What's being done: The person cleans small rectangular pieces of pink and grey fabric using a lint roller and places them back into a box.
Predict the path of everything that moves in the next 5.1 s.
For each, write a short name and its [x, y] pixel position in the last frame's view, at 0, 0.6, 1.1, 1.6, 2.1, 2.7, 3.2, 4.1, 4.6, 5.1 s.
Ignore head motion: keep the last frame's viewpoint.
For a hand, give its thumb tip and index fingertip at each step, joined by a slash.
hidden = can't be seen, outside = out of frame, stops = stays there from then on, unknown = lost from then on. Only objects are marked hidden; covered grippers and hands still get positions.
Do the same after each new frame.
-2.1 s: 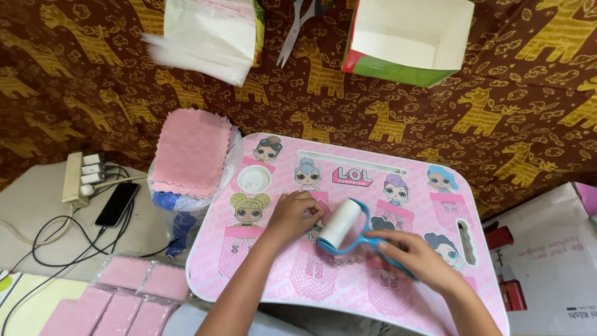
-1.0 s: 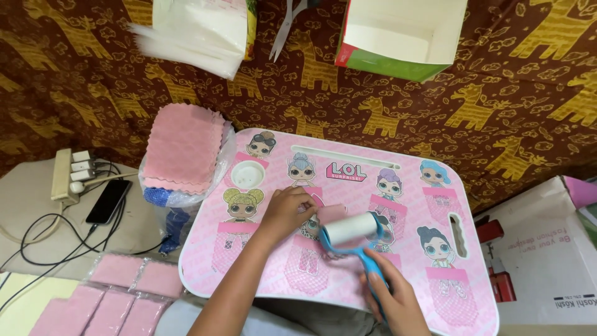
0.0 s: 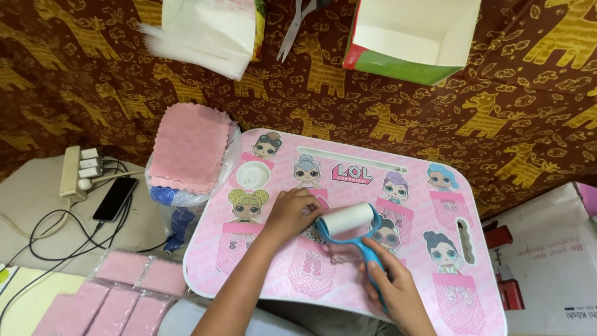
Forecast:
blue lint roller: [352, 226] [353, 229] [364, 231] [346, 221] [340, 218] [345, 220] [360, 228] [361, 239] [366, 256] [353, 224]
folded pink cloth: [343, 245] [350, 242] [341, 229] [350, 240] [347, 242] [349, 243] [338, 233] [341, 221] [341, 230] [341, 243]
right hand: [370, 265]/[365, 241] [384, 256]/[370, 236] [408, 247]/[389, 232] [385, 235]/[368, 222] [379, 230]/[362, 218] [384, 232]/[368, 220] [399, 242]/[382, 229] [375, 280]/[370, 254] [384, 303]/[379, 277] [368, 259]/[362, 236]

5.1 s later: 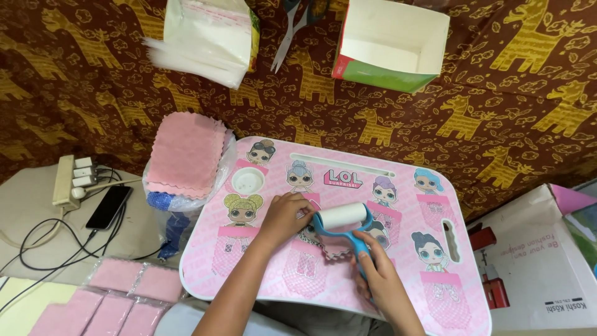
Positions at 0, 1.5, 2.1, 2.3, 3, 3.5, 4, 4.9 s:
blue lint roller: [346, 223] [389, 258] [402, 238] [400, 238] [406, 236] [401, 238] [385, 249] [361, 255]
folded pink cloth: [335, 243] [337, 234] [336, 244] [330, 246] [348, 244] [331, 243] [331, 239] [332, 231]
left hand: [312, 217]/[313, 214] [321, 213]/[323, 197] [329, 238]/[338, 226] [320, 236]/[326, 226] [332, 239]/[333, 232] [303, 240]/[313, 226] [314, 220]/[324, 208] [317, 218]/[314, 201]
right hand: [360, 255]/[354, 235] [411, 308]/[405, 285] [418, 287]/[410, 269] [416, 287]/[409, 268] [419, 282]/[414, 262] [418, 282]/[412, 262] [414, 297]/[404, 278] [389, 295]/[379, 279]

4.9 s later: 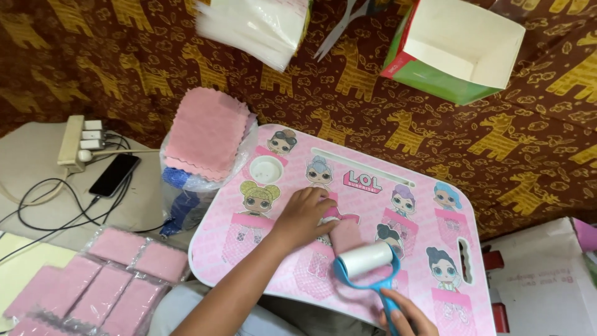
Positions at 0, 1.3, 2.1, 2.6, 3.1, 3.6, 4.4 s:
blue lint roller: [369, 266] [351, 239] [332, 234] [345, 239] [361, 245] [359, 260] [362, 273]
folded pink cloth: [348, 239] [350, 258] [356, 259] [357, 262] [348, 245] [350, 235] [351, 242]
left hand: [335, 223]/[334, 205] [326, 212]/[333, 205] [328, 209]/[335, 205] [334, 220]/[335, 207] stops
right hand: [394, 313]/[385, 293] [375, 278]/[366, 258] [380, 249]/[364, 244] [389, 253]/[374, 247] [403, 263]/[387, 257] [385, 306]/[374, 285] [377, 324]/[372, 301]

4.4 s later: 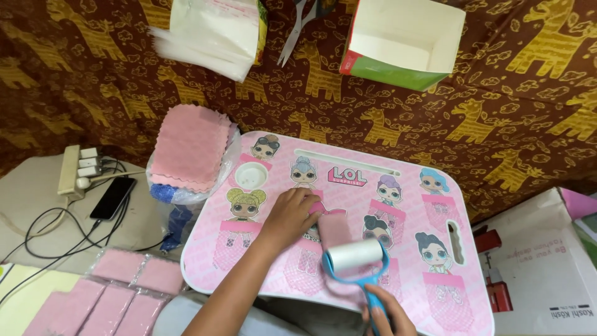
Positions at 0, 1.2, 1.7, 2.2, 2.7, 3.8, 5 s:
blue lint roller: [359, 262] [384, 42] [402, 55] stops
folded pink cloth: [336, 233] [337, 235] [340, 244] [347, 242] [343, 233] [353, 248] [344, 246]
small clear plastic bag: hidden hidden hidden hidden [226, 54] [341, 201] [314, 235]
left hand: [318, 214]/[318, 200] [312, 202]/[319, 198] [315, 204]/[319, 197] [250, 118]/[253, 100] [211, 53]/[221, 51] [350, 235]/[356, 227] [299, 202]/[301, 203]
right hand: [375, 310]/[368, 288] [418, 68]/[391, 43] [329, 219]/[325, 201] [355, 204]/[354, 187] [352, 204]/[351, 188] [373, 206]/[355, 186] [351, 221]/[345, 207]

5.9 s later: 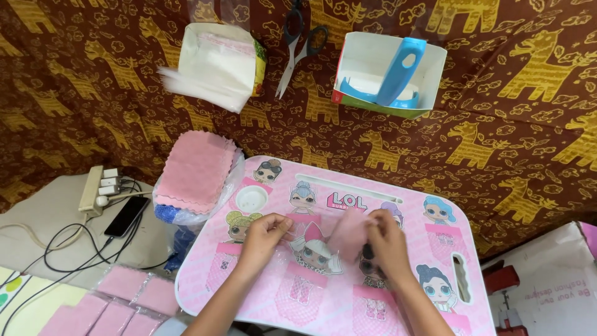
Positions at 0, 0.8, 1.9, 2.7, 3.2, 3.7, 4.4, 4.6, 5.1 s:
folded pink cloth: [350, 233] [367, 231] [354, 239] [348, 246] [348, 246] [343, 249] [332, 258] [329, 260] [332, 237]
small clear plastic bag: [312, 245] [324, 277] [322, 274] [320, 265] [320, 264] [321, 267] [315, 270] [313, 269] [329, 236]
left hand: [289, 223]/[294, 227] [326, 245]/[325, 246] [326, 238]/[329, 239] [322, 229]/[326, 233] [321, 227]/[327, 231] [329, 239]/[331, 231] [330, 236]/[328, 232] [327, 234]/[327, 231] [314, 213]/[315, 207]
right hand: [370, 227]/[368, 220] [387, 220]/[391, 210] [362, 225]/[363, 215] [353, 230]/[353, 220] [352, 231]/[353, 220] [347, 233]/[351, 214] [342, 240]/[336, 231] [343, 240]/[337, 227] [350, 227]/[353, 216]

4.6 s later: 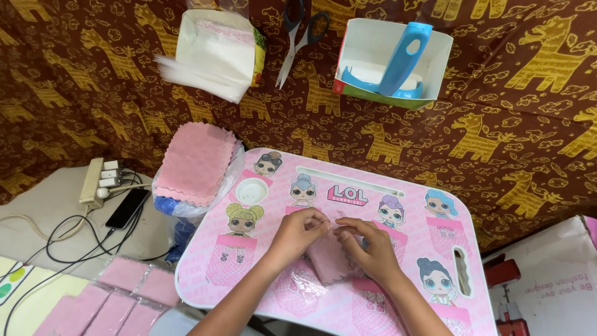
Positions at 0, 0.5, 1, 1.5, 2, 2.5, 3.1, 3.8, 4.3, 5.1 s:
folded pink cloth: [329, 255] [332, 232] [332, 233] [330, 232] [332, 232] [335, 228] [332, 220] [333, 227] [338, 224] [338, 227]
small clear plastic bag: [312, 264] [329, 231] [332, 226] [330, 220] [332, 221] [335, 219] [330, 206] [333, 214] [338, 215] [338, 223]
left hand: [327, 229]/[327, 226] [314, 208]/[315, 202] [326, 209]/[312, 191] [320, 209]/[310, 189] [324, 222]/[322, 207] [327, 221]/[326, 204] [316, 209]/[311, 194] [319, 214]/[323, 201] [314, 212]/[323, 205] [312, 209]/[321, 203]
right hand: [343, 235]/[338, 221] [351, 222]/[353, 210] [356, 220]/[354, 209] [350, 224]/[348, 211] [353, 221]/[353, 209] [358, 217]/[365, 200] [358, 219]/[356, 211] [360, 220]/[355, 209] [365, 212]/[359, 201] [368, 215]/[362, 208]

